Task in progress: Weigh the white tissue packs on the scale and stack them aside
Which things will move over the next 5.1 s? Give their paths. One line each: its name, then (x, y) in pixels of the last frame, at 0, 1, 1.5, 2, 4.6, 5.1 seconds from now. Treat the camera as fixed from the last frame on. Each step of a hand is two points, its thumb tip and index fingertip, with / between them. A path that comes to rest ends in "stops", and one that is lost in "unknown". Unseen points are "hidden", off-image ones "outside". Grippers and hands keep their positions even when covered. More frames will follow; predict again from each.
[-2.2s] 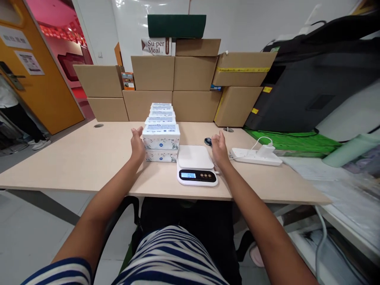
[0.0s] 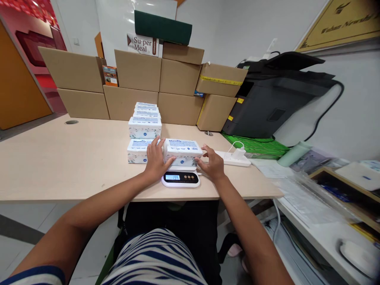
white tissue pack: (183, 153) (184, 152) (184, 152) (180, 151) (123, 119) (123, 119)
white tissue pack: (138, 151) (138, 151) (138, 151) (138, 151) (147, 157) (169, 150)
left hand: (175, 157)/(165, 139) (175, 157)/(167, 140) (175, 157)/(168, 140) (181, 168)/(173, 146) unknown
right hand: (196, 157)/(201, 145) (203, 156)/(206, 142) (204, 156)/(207, 142) (194, 167)/(197, 142) (162, 160)/(161, 155) (177, 157)/(180, 137)

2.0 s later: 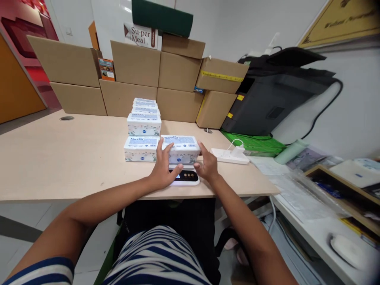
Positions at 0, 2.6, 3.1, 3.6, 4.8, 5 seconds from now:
white tissue pack: (180, 150) (121, 115) stops
white tissue pack: (141, 149) (146, 154) (169, 148) (181, 150) stops
right hand: (195, 165)/(198, 140) (161, 158)/(160, 152) (177, 155)/(180, 135) (202, 146)/(188, 136) (208, 139)/(196, 135) (209, 139)/(194, 136)

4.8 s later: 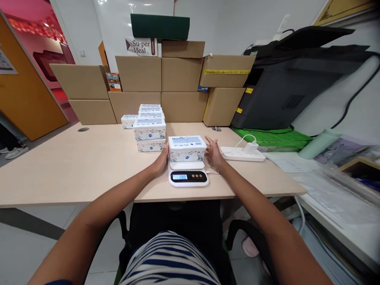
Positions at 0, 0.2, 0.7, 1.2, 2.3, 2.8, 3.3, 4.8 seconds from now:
white tissue pack: (187, 149) (187, 148) (187, 149) (187, 149) (187, 149) (174, 148) (103, 138) (126, 108)
left hand: (167, 142)/(181, 139) (169, 142)/(182, 139) (162, 140)/(173, 139) (159, 138)/(166, 140) (162, 139)/(167, 142) (171, 169)/(164, 138) (106, 141)/(84, 125) (113, 116)/(117, 118)
right hand: (215, 137)/(202, 134) (216, 137)/(201, 135) (218, 136)/(205, 134) (218, 136)/(207, 134) (218, 136)/(207, 134) (192, 158)/(187, 153) (192, 155)/(191, 139) (196, 141)/(201, 138)

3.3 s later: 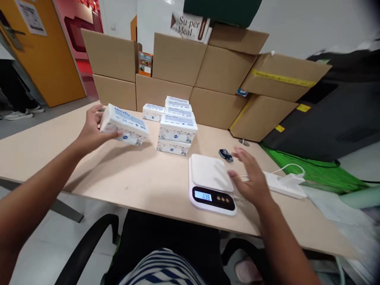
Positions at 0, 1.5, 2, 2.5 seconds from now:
white tissue pack: (126, 126) (156, 97) (157, 102) (157, 102)
white tissue pack: (178, 129) (178, 129) (190, 130) (218, 163)
left hand: (128, 131)/(108, 106) (140, 102)/(142, 106) unknown
right hand: (226, 173)/(230, 153) (231, 155)/(234, 152) (197, 143)/(201, 127) (251, 154)/(232, 151)

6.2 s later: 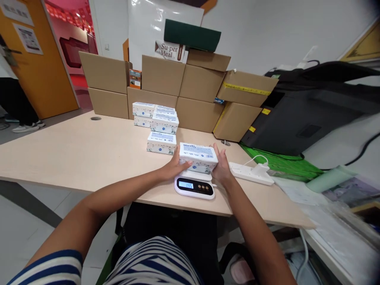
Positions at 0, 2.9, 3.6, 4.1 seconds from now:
white tissue pack: (198, 158) (140, 124) stops
white tissue pack: (161, 142) (161, 142) (188, 142) (196, 159)
left hand: (197, 164)/(183, 139) (140, 126)/(138, 126) (165, 131)/(183, 130) unknown
right hand: (223, 147)/(213, 142) (211, 175)/(211, 163) (189, 149)/(198, 140) (222, 137)/(206, 149)

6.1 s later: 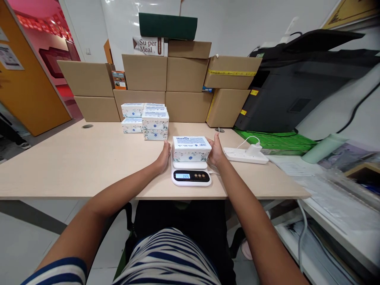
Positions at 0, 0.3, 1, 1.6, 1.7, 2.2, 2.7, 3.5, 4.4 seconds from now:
white tissue pack: (191, 149) (191, 149) (191, 149) (191, 149) (191, 149) (191, 149) (191, 149) (191, 149) (147, 170)
left hand: (163, 139)/(168, 139) (163, 139)/(169, 139) (164, 139)/(172, 139) (164, 139)/(171, 139) (164, 139)/(171, 139) (165, 139)/(174, 137) (166, 139)/(177, 137) (158, 132)/(155, 127) (138, 200)/(122, 164)
right hand: (217, 132)/(197, 136) (218, 133)/(199, 135) (218, 132)/(200, 134) (218, 132)/(200, 134) (218, 132)/(200, 134) (224, 133)/(204, 133) (226, 132)/(205, 132) (239, 129)/(219, 127) (157, 184)/(145, 189)

